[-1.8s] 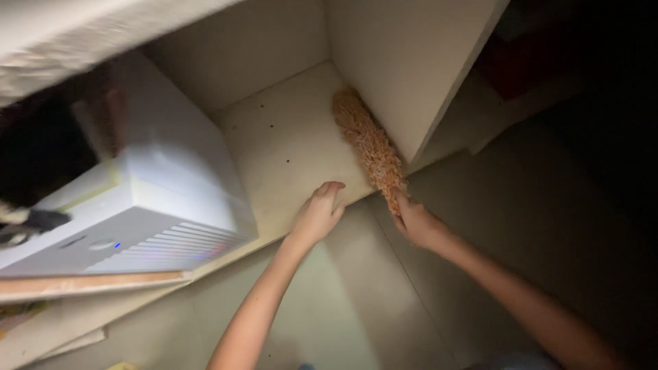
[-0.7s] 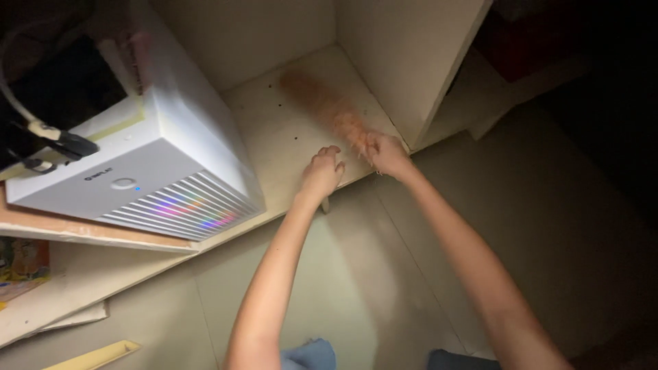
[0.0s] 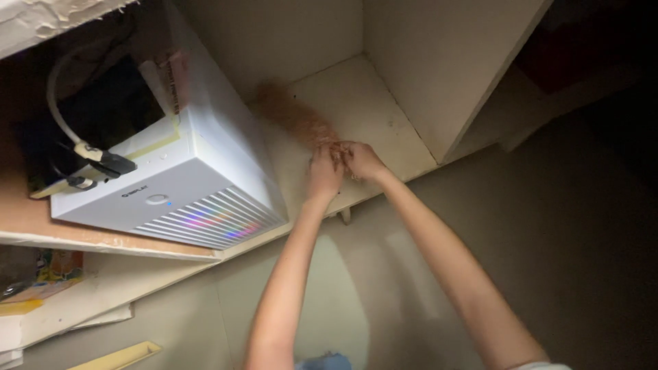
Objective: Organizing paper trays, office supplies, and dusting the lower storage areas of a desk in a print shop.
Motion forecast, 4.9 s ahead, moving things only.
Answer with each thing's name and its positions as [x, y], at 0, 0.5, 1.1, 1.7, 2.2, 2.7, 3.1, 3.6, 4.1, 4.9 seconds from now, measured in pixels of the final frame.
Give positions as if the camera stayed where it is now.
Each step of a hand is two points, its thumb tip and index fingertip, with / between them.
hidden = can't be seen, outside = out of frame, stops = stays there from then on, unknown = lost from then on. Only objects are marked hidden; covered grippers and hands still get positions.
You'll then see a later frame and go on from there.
orange and white fluffy duster: [306, 125] [285, 147] [264, 144] [268, 165] [243, 125] [292, 197] [294, 172] [278, 149] [276, 90] [223, 111]
left hand: [340, 159]/[331, 146] [316, 174]/[302, 157] [284, 176]/[271, 155] [218, 153]/[201, 139] [215, 170]/[193, 142] [224, 166]/[208, 144] [89, 180]/[70, 163] [104, 152]/[83, 142] [127, 125]/[81, 101] [107, 93]/[50, 64]
right hand: [346, 153]/[342, 146] [326, 177]/[321, 172] [300, 251]/[295, 217] [296, 222]/[283, 197] [273, 178]/[262, 151] [289, 235]/[282, 232] [320, 201]/[316, 208] [329, 202]/[314, 202] [362, 161]/[358, 123] [288, 142]/[281, 128]

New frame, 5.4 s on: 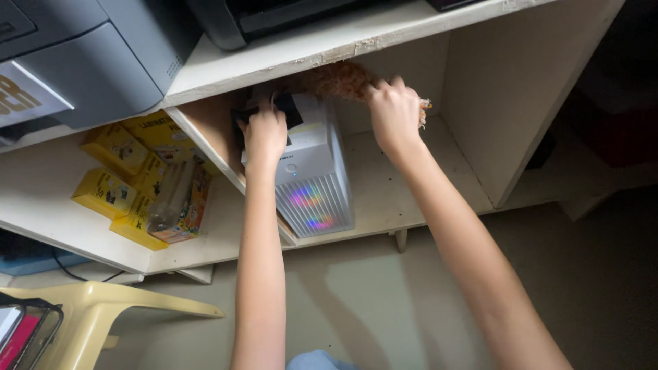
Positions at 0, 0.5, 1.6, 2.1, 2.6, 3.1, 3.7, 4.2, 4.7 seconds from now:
orange and white fluffy duster: [352, 82] [339, 92] [426, 109] [417, 140] [368, 158] [333, 168] [340, 208] [347, 187] [333, 197]
left hand: [278, 109]/[270, 103] [277, 110]/[269, 100] [302, 115]/[272, 96] [321, 133]/[304, 127] [249, 129]/[247, 122] [226, 138]/[237, 130] [249, 143]/[250, 141] [292, 168]/[272, 151] [312, 194]/[317, 182]
right hand: [375, 101]/[375, 99] [378, 104]/[369, 103] [481, 152]/[470, 131] [478, 170]/[466, 150] [461, 198]/[450, 184] [423, 197]/[416, 183] [402, 205]/[395, 196] [423, 192]/[415, 183] [351, 224]/[349, 183]

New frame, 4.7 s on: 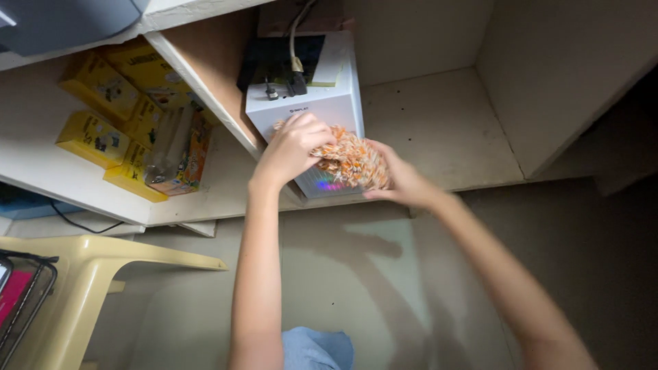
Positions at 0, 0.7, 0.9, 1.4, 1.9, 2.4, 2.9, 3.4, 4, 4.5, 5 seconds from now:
orange and white fluffy duster: [347, 159] [353, 160] [385, 183] [358, 159] [371, 181] [367, 160] [379, 173] [376, 183] [375, 188] [387, 195] [368, 169]
left hand: [323, 155]/[330, 142] [276, 109]/[274, 108] [278, 110]/[277, 111] [269, 122]/[270, 130] [307, 200]/[303, 170] [289, 183]/[278, 162] [282, 180]/[263, 165] [282, 185]/[267, 171] [286, 194]/[273, 182] [294, 195]/[286, 181] [290, 192]/[274, 182]
right hand: [366, 192]/[367, 145] [363, 180]/[353, 162] [365, 182]/[347, 171] [367, 175]/[353, 155] [374, 189]/[351, 164] [383, 168]/[360, 157] [376, 176]/[359, 168] [382, 181]/[366, 174] [395, 195]/[376, 183] [396, 200]/[374, 188] [396, 186]/[378, 170]

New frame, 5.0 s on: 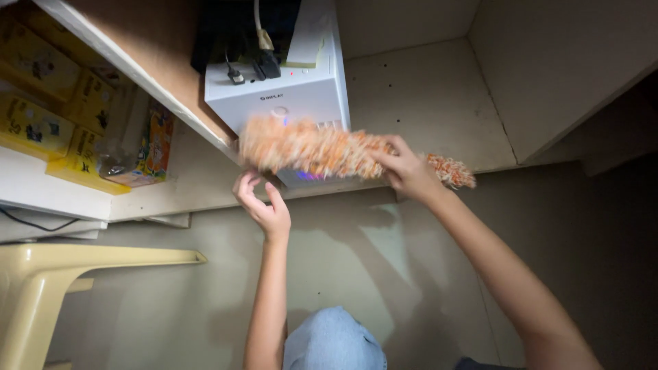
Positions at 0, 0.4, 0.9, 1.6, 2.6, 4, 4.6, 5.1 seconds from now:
orange and white fluffy duster: [356, 154] [345, 147] [373, 160] [398, 164] [422, 167] [443, 166] [438, 139] [461, 115]
left hand: [268, 184]/[249, 173] [266, 181]/[246, 171] [272, 181]/[252, 172] [278, 182]/[266, 168] [318, 183]/[317, 171] [430, 159]/[428, 167] [404, 143]/[406, 138] [399, 150]/[402, 143]
right hand: [386, 173]/[367, 157] [380, 169]/[361, 154] [392, 164]/[366, 155] [411, 165]/[387, 157] [430, 164]/[407, 155] [465, 235]/[463, 192] [482, 183]/[473, 171] [475, 160]/[474, 154]

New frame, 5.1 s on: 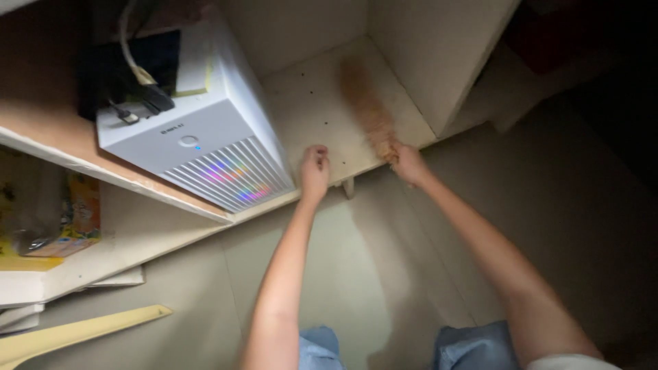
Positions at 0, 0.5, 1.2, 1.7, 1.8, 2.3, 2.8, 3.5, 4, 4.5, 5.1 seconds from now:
orange and white fluffy duster: [370, 111] [316, 94] [385, 132] [370, 205] [364, 217] [317, 205] [281, 229] [206, 244] [149, 232] [134, 204] [185, 213]
left hand: [321, 157]/[322, 150] [318, 169]/[319, 156] [312, 217]/[315, 209] [301, 205]/[303, 199] [296, 208]/[299, 200] [260, 233]/[260, 226] [225, 245]/[223, 238] [210, 257]/[202, 243] [132, 277]/[119, 264] [98, 266]/[87, 253] [176, 284]/[172, 258]
right hand: [394, 150]/[393, 144] [350, 132]/[349, 127] [439, 175]/[434, 161] [433, 216]/[422, 208] [425, 223]/[416, 215] [390, 204]/[367, 195] [352, 217]/[327, 213] [230, 286]/[225, 262] [173, 274]/[170, 258] [160, 235]/[151, 224] [193, 270]/[201, 256]

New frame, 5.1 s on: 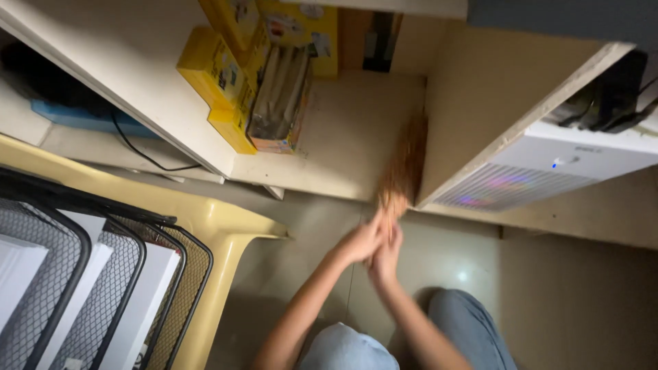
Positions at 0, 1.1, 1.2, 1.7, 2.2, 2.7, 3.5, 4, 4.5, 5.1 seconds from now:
orange and white fluffy duster: [401, 180] [410, 125] [411, 130] [364, 129] [335, 177] [313, 231] [341, 209] [399, 223] [362, 251] [396, 214]
left hand: [385, 241]/[379, 214] [380, 185]/[379, 166] [375, 188]/[373, 171] [345, 206]/[344, 193] [328, 223]/[327, 211] [321, 225]/[318, 213] [329, 237]/[329, 228] [376, 254]/[375, 245] [393, 250]/[392, 240] [381, 246]/[379, 235]
right hand: [383, 232]/[390, 223] [395, 170]/[394, 165] [391, 179]/[390, 175] [369, 176]/[367, 166] [374, 225]/[372, 227] [370, 254]/[365, 248] [401, 248]/[394, 237] [417, 280]/[415, 266] [426, 290]/[417, 275] [421, 265]/[415, 252]

